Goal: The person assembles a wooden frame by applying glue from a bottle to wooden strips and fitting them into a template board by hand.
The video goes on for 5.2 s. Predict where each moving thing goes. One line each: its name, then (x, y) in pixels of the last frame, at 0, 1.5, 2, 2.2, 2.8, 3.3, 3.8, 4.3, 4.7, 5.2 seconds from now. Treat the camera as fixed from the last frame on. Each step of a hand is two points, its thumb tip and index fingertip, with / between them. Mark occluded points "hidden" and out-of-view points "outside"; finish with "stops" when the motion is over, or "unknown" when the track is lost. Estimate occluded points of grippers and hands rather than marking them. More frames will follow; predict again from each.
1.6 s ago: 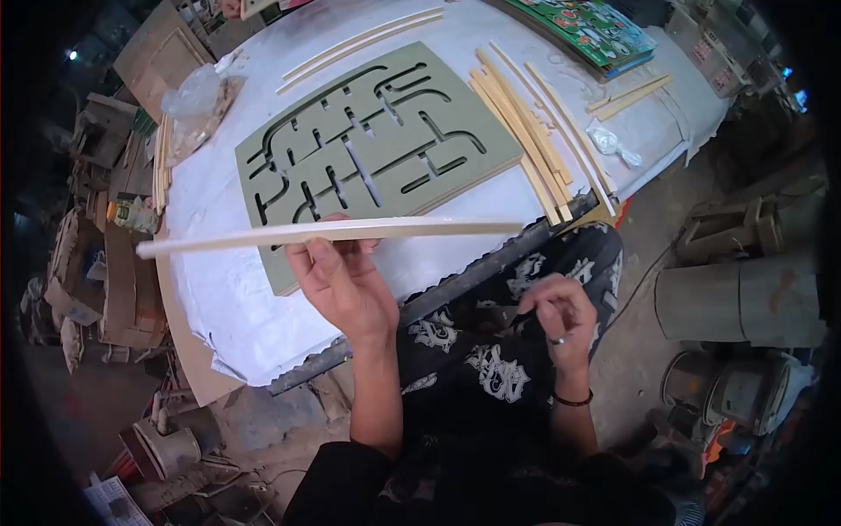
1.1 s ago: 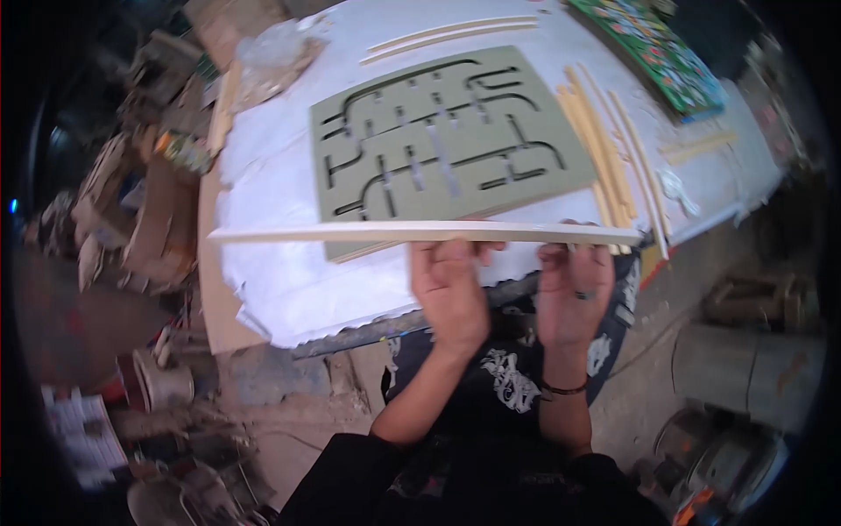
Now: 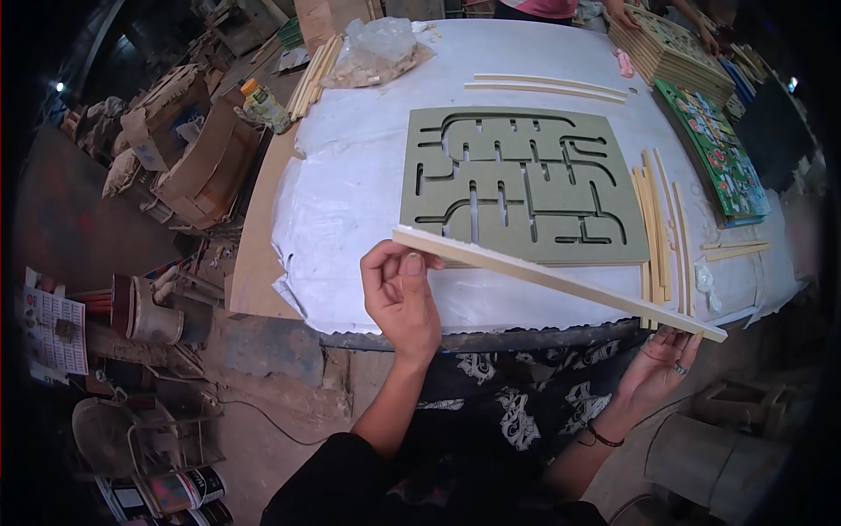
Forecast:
long pale wooden strip: (578, 288) (657, 276) (550, 228) (540, 222) (522, 243) (521, 249) stops
left hand: (413, 263)/(399, 243) (431, 252)/(444, 235) (354, 233)/(335, 212) (340, 230)/(330, 210) (394, 248)/(397, 244) (400, 251)/(404, 246) (399, 253)/(402, 247) stops
right hand: (697, 346)/(696, 318) (744, 304)/(757, 306) (728, 260)/(737, 248) (719, 250)/(726, 236) (649, 249)/(649, 235) (647, 250)/(644, 238) (644, 252)/(641, 241) stops

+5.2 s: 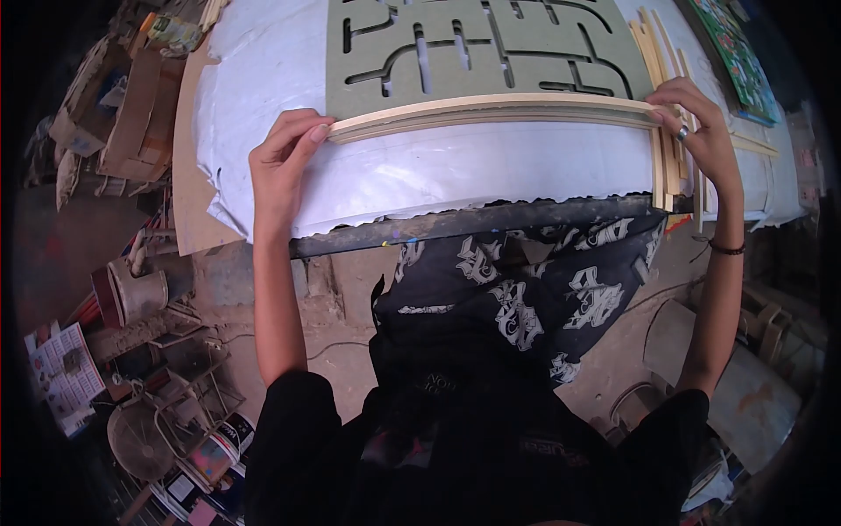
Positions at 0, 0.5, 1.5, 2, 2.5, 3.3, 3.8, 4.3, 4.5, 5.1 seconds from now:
long pale wooden strip: (497, 100) (506, 100) (494, 102) (504, 103) (513, 101) (508, 91) (510, 105) (501, 105) (503, 102) (514, 103)
right hand: (659, 118)/(656, 104) (655, 121)/(652, 106) (651, 121)/(648, 109) (649, 121)/(645, 109) (651, 124)/(649, 108) (703, 145)/(701, 127) (664, 142)/(670, 119) (663, 137)/(674, 112) (665, 134)/(681, 111) (676, 148)/(678, 113)

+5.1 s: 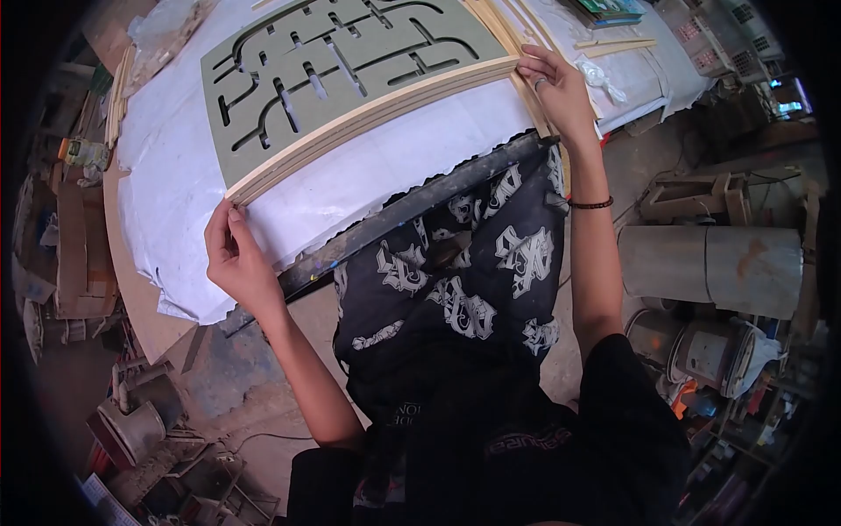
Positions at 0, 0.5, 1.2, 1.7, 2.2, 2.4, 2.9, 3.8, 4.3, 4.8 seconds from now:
left hand: (232, 213)/(229, 201) (232, 211)/(231, 201) (227, 188)/(236, 203) (223, 190)/(233, 209) (301, 181)/(289, 145) (299, 184)/(293, 146) (295, 193)/(293, 148) (305, 188)/(296, 141) (430, 129)/(430, 82) (419, 133)/(426, 85)
right hand: (535, 79)/(524, 49) (533, 77)/(518, 52) (533, 80)/(513, 54) (531, 70)/(518, 43) (406, 138)/(369, 99) (405, 139)/(366, 100) (403, 139)/(364, 100) (484, 111)/(475, 60) (541, 98)/(532, 50) (558, 103)/(558, 57)

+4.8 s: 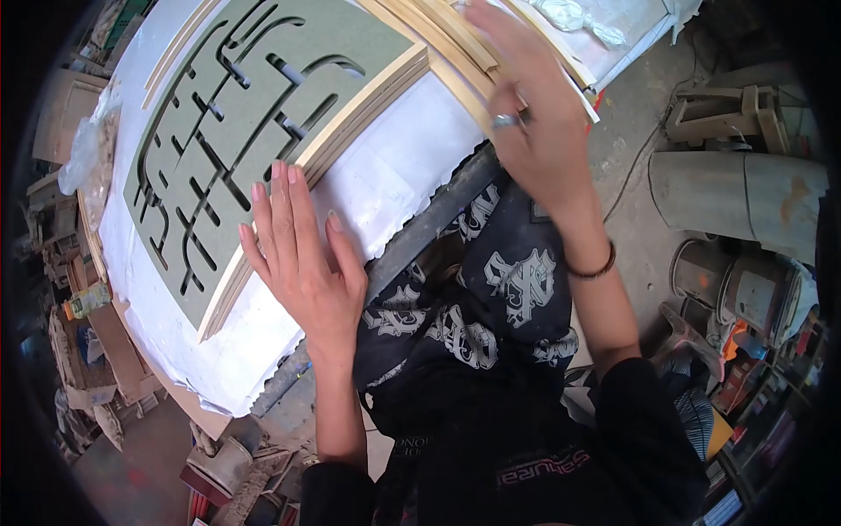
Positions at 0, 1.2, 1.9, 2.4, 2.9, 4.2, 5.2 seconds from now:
long pale wooden strip: (296, 166) (279, 167) (279, 167) (296, 173) (316, 174) (320, 164) (316, 163)
left hand: (323, 223)/(296, 169) (381, 126)/(372, 84) (223, 249)/(226, 180) (232, 339)/(199, 316) (211, 343)/(197, 335) (208, 361)/(194, 338) (208, 340)/(195, 333)
right hand: (504, 102)/(474, 27) (431, 164)/(452, 74) (451, 151)/(415, 89) (407, 122)/(341, 95) (276, 251)/(209, 264) (265, 324)/(247, 330) (236, 280)/(213, 281)

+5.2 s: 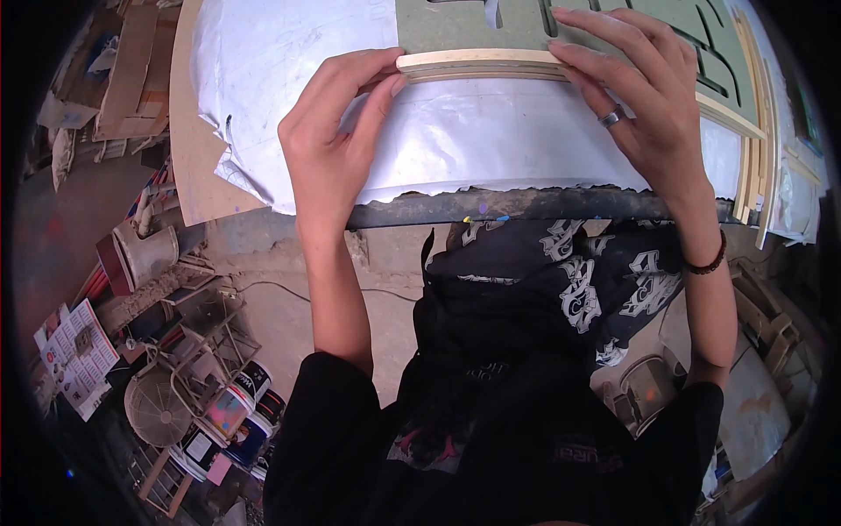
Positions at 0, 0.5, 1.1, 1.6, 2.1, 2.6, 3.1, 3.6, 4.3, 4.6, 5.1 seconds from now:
long pale wooden strip: (611, 68) (610, 69) (611, 68) (612, 70) (605, 66) (602, 58) (602, 44) (596, 41) (595, 38) (583, 37) (572, 58)
left hand: (396, 81)/(394, 54) (399, 77)/(395, 53) (399, 76)/(396, 55) (411, 81)/(405, 47) (403, 97)/(428, 59) (403, 93)/(431, 59) (374, 96)/(421, 57) (368, 98)/(429, 57) (367, 96)/(421, 50) (541, 88)/(582, 61) (663, 99)/(676, 81)
right hand: (590, 81)/(576, 49) (574, 74)/(577, 58) (572, 70)/(577, 61) (574, 80)/(579, 63) (569, 94)/(580, 75) (566, 86)/(581, 73) (466, 83)/(515, 5) (525, 69)/(604, 5) (710, 131)/(753, 116) (739, 165)/(752, 158) (738, 183)/(745, 194)

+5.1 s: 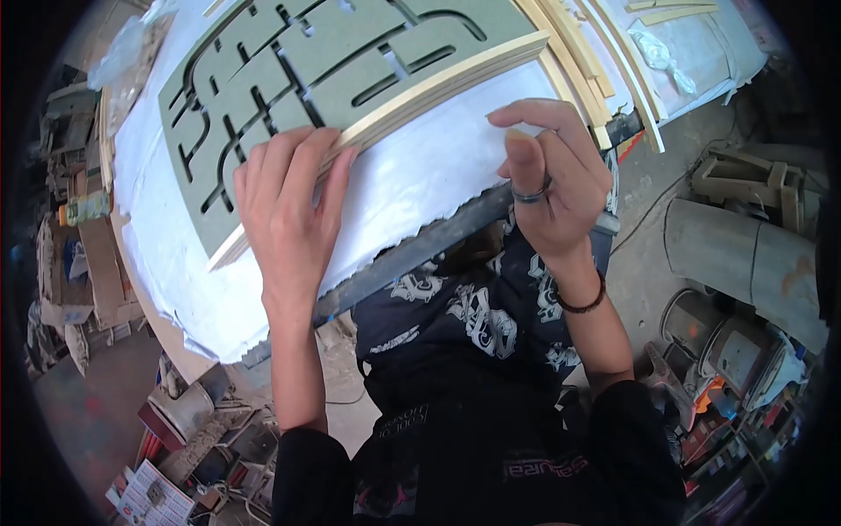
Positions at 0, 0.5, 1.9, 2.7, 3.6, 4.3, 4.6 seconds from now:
long pale wooden strip: (361, 126) (410, 99) (440, 84) (425, 89) stops
left hand: (346, 156)/(333, 135) (410, 120)/(404, 93) (401, 121)/(401, 100) (403, 114)/(400, 98) (412, 110)/(402, 103) stops
right hand: (493, 143)/(513, 145) (514, 81)/(493, 56) (547, 56)/(541, 37) (565, 77)/(542, 42) (576, 56)/(566, 34) (565, 65)/(576, 43) (560, 51)/(570, 25)

